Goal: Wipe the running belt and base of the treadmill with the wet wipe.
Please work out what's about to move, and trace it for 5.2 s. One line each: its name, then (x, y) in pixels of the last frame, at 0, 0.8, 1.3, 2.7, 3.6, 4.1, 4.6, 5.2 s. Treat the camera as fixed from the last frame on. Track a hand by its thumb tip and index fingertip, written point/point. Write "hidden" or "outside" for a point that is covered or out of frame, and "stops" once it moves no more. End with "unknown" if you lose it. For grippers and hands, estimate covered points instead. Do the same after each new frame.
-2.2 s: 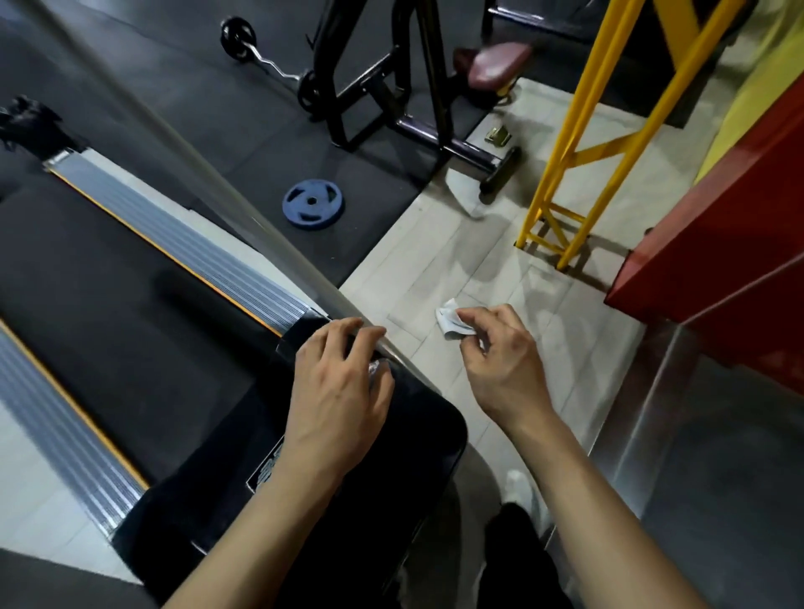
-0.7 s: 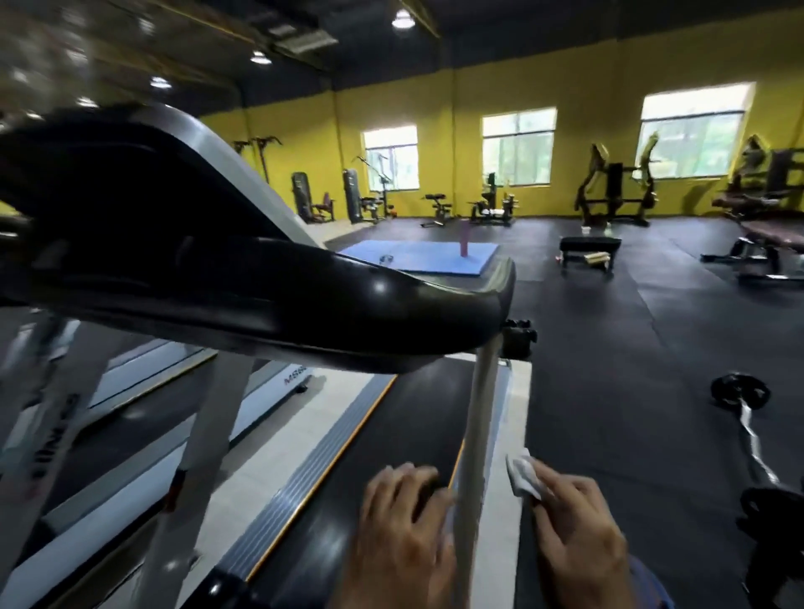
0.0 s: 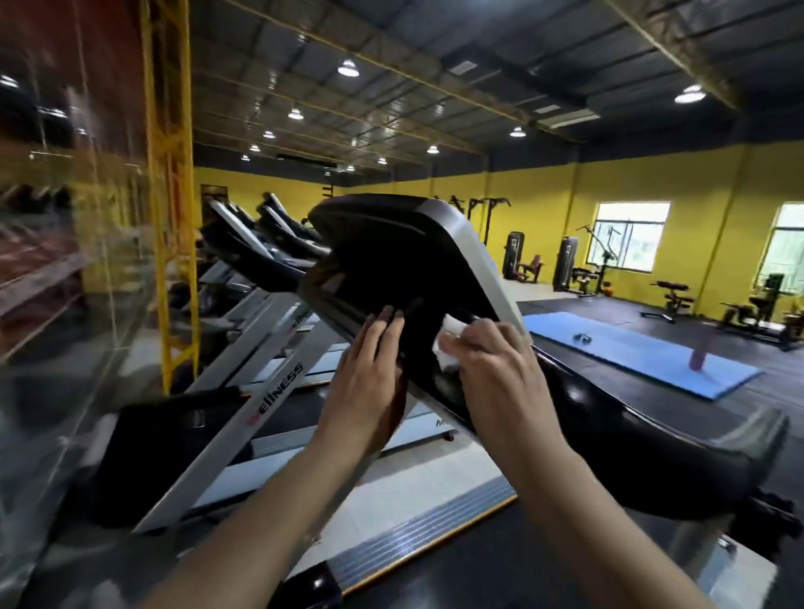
white wet wipe: (447, 342) (429, 341) (431, 375) (725, 452) (654, 489) (722, 468) (771, 449) (788, 416)
left hand: (391, 360)/(397, 329) (356, 355)/(377, 302) (380, 352)/(398, 316) (625, 440)/(626, 403) (671, 458)/(671, 418) (724, 483)/(727, 455) (754, 482)/(744, 458) (766, 461)/(751, 435)
right hand: (459, 373)/(448, 346) (444, 370)/(437, 335) (442, 409)/(441, 370) (724, 477)/(710, 448) (646, 526)/(660, 483) (721, 494)/(730, 456) (770, 469)/(769, 441) (791, 430)/(785, 413)

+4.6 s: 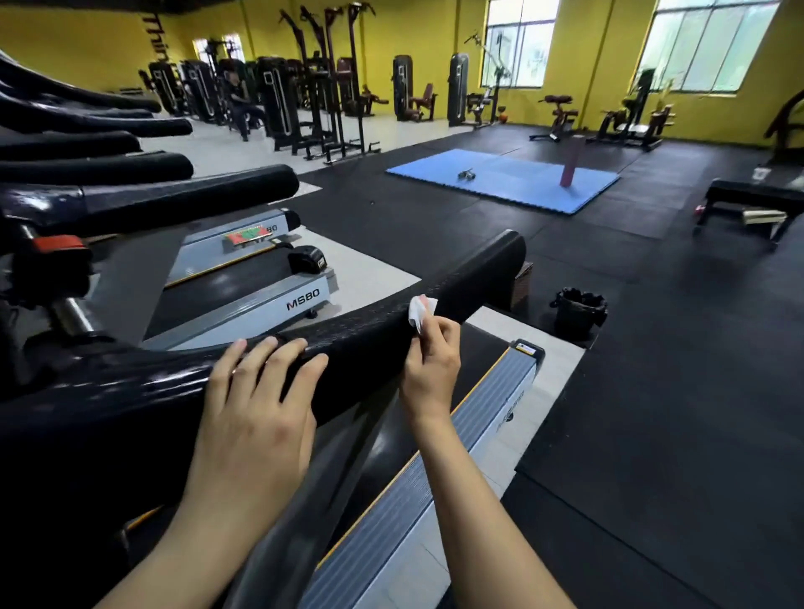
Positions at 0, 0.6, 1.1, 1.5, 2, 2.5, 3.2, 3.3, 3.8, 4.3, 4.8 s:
white wet wipe: (421, 311) (511, 244) (517, 245) (476, 294) (529, 255) (465, 309) (413, 398) (408, 411) (348, 427) (336, 443) (382, 416)
left hand: (293, 404)/(306, 360) (411, 331)/(407, 295) (414, 328)/(413, 294) (415, 327)/(411, 293) (412, 330)/(414, 292) (386, 365)/(406, 310) (262, 574)/(276, 509) (266, 595)/(277, 528) (292, 583)/(282, 515) (280, 586)/(277, 517) (280, 582)/(282, 516)
right hand: (417, 340)/(419, 302) (511, 262)/(510, 241) (517, 264)/(514, 246) (472, 317)/(479, 288) (525, 270)/(524, 259) (460, 333)/(467, 302) (407, 421)/(413, 394) (406, 427)/(410, 405) (353, 452)/(355, 423) (348, 464)/(347, 435) (388, 433)/(387, 414)

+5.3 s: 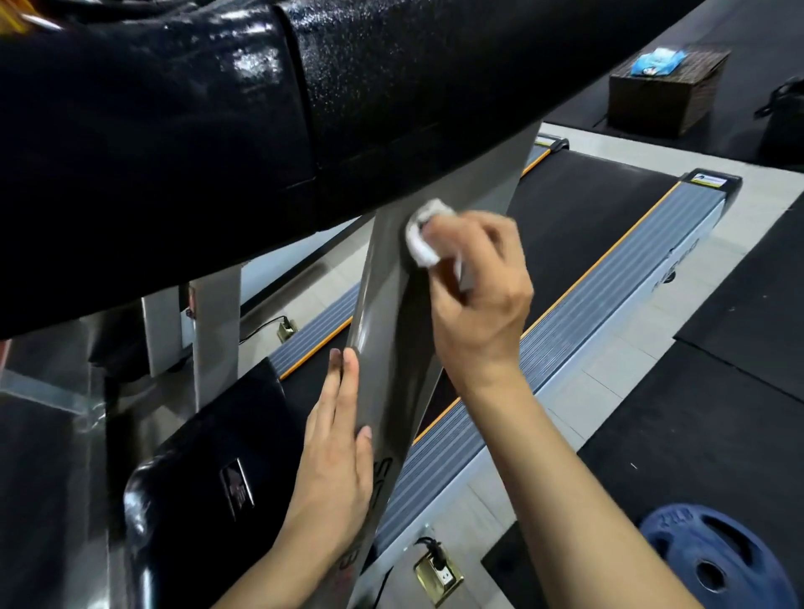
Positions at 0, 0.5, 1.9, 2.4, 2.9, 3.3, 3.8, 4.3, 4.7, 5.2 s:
white wet wipe: (427, 232) (499, 215) (335, 472) (401, 407) (438, 357) (424, 363) (394, 406) (417, 418) (400, 443) (349, 484)
left hand: (364, 422)/(350, 354) (359, 431)/(347, 355) (323, 519)/(311, 473) (351, 443)/(334, 398) (352, 439)/(334, 397) (349, 447)/(333, 410) (328, 557)/(303, 530) (329, 562)/(304, 538) (327, 555)/(302, 532) (325, 555)/(302, 531)
right hand: (451, 266)/(439, 233) (511, 253)/(506, 211) (350, 479)/(335, 464) (402, 426)/(398, 403) (442, 389)/(448, 353) (434, 386)/(428, 357) (411, 418)/(392, 403) (428, 428)/(415, 414) (412, 457)/(398, 442) (374, 494)/(346, 480)

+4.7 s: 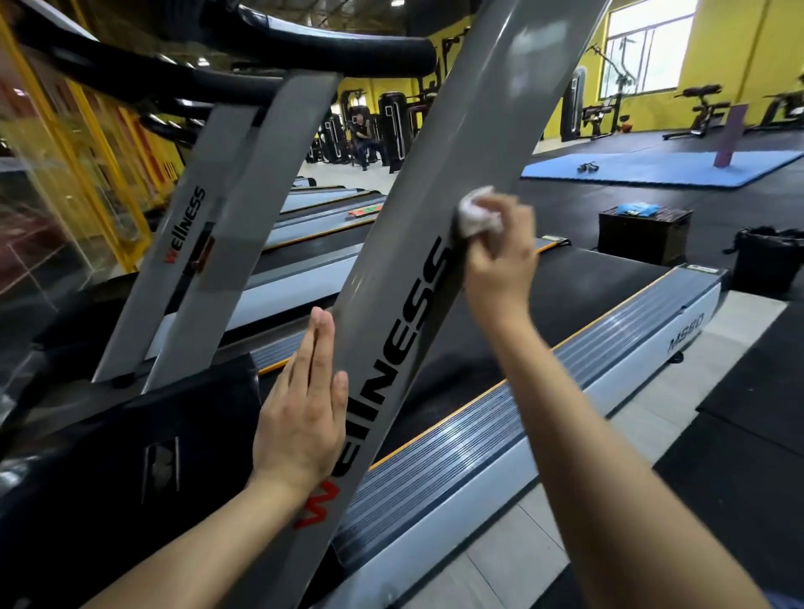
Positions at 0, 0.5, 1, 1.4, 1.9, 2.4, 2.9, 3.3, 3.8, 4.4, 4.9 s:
white wet wipe: (476, 212) (418, 216) (468, 231) (380, 369) (310, 464) (315, 476) (327, 488) (250, 566) (171, 602) (264, 430) outside
left hand: (340, 373)/(322, 318) (338, 372)/(322, 318) (333, 375)/(318, 317) (323, 376)/(311, 322) (234, 587)/(208, 537) (234, 588)/(207, 537) (238, 585)/(211, 533) (233, 601)/(211, 534) outside/(181, 606) outside/(189, 587) outside
right hand: (484, 242)/(474, 210) (443, 245)/(418, 207) (485, 261)/(471, 224) (394, 384)/(379, 359) (333, 475)/(311, 455) (336, 490)/(317, 470) (343, 502)/(329, 476) (265, 567)/(252, 549) outside/(202, 586) (276, 448)/(276, 417) outside

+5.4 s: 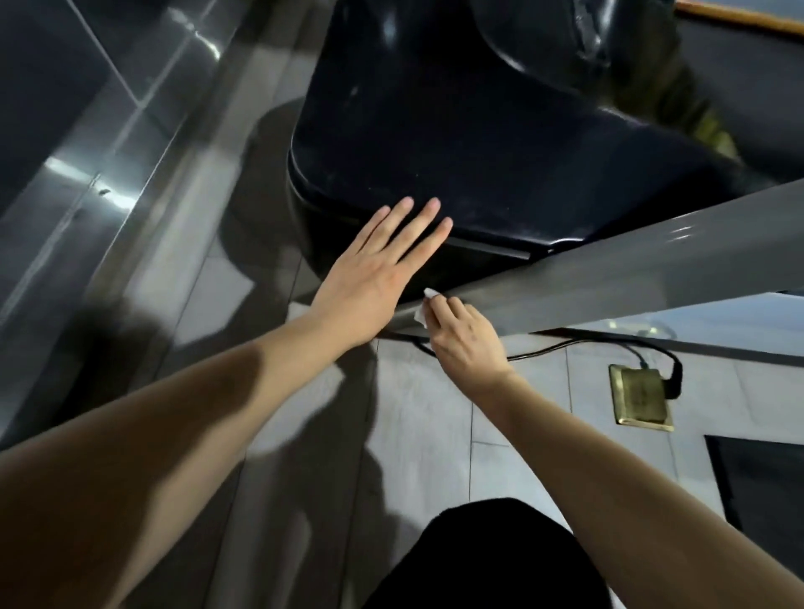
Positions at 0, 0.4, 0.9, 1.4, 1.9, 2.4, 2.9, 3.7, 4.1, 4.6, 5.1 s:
white wet wipe: (425, 309) (447, 333) (470, 358) (489, 348) (526, 325) (613, 296) (581, 311) (710, 268) (796, 249) outside outside
left hand: (381, 270)/(443, 217) (380, 283)/(444, 218) (417, 286)/(446, 217) (424, 293)/(450, 214) (460, 296)/(483, 229) (514, 274)/(563, 233) (597, 253)/(624, 218) (648, 246)/(673, 206) outside outside outside
right hand: (442, 329)/(433, 304) (396, 339)/(396, 336) (474, 371)/(466, 362) (489, 350)/(494, 343) (547, 325)/(550, 325) (606, 307)/(624, 304) (568, 316)/(589, 309) (690, 285)/(720, 271) (764, 267)/outside outside outside

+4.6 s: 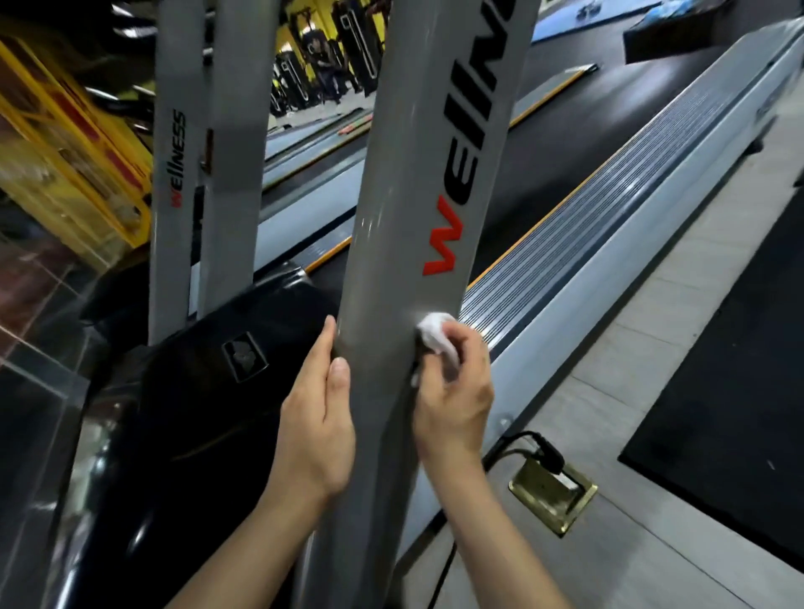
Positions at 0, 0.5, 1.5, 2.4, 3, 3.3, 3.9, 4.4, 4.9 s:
white wet wipe: (437, 337) (433, 217) (442, 127) (505, 41) (459, 276) (462, 281) (467, 291) (509, 260) (503, 259)
left hand: (337, 354)/(328, 315) (360, 310)/(343, 270) (382, 323)/(341, 283) (411, 284)/(341, 254) (430, 251)/(354, 263) (421, 255)/(334, 267) (417, 268)/(325, 270) (502, 368)/(466, 329) (476, 406)/(448, 356)
right hand: (435, 352)/(435, 330) (432, 237)/(435, 214) (448, 146)/(444, 131) (527, 57)/(516, 39) (475, 269)/(462, 276) (425, 308)/(412, 311) (474, 298)/(487, 302) (521, 263)/(525, 269) (512, 269)/(508, 274)

